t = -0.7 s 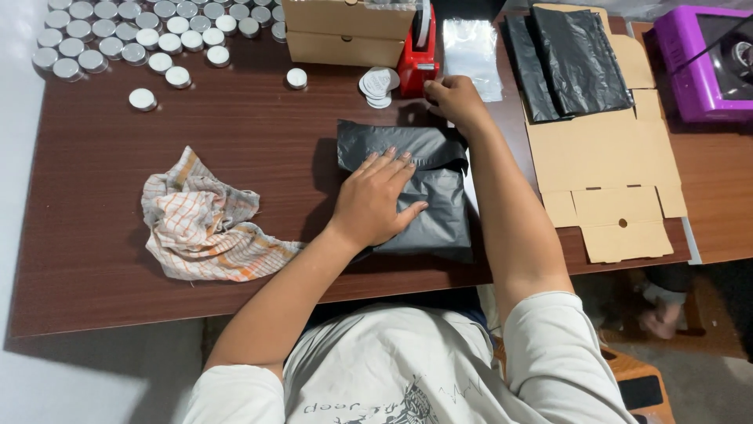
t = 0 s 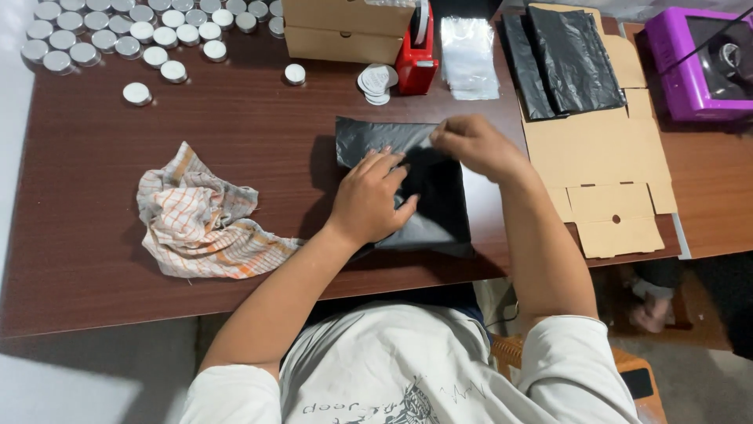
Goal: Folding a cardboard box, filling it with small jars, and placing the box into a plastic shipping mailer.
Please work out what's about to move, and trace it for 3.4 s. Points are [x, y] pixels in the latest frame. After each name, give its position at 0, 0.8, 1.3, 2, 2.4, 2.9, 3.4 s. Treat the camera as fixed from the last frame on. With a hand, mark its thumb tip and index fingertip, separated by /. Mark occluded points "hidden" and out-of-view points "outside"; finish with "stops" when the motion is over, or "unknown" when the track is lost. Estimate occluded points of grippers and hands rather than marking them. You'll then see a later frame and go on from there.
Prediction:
black plastic shipping mailer: [407, 186] [408, 187] [410, 186] [413, 181] [444, 126] [408, 173] [402, 175]
piece of clear tape: [431, 139] [410, 159] [411, 161] [416, 156] hidden hidden hidden
left hand: [418, 197]/[409, 168] [414, 197]/[408, 168] [415, 196]/[407, 168] [408, 236]/[362, 190] [407, 217]/[365, 178] [376, 226]/[338, 181] [358, 233]/[339, 184]
right hand: [435, 131]/[436, 140] [421, 162]/[432, 167] [453, 188]/[468, 192] [452, 201]/[458, 180] [482, 184]/[518, 123] [436, 222]/[427, 217] [449, 211]/[462, 167]

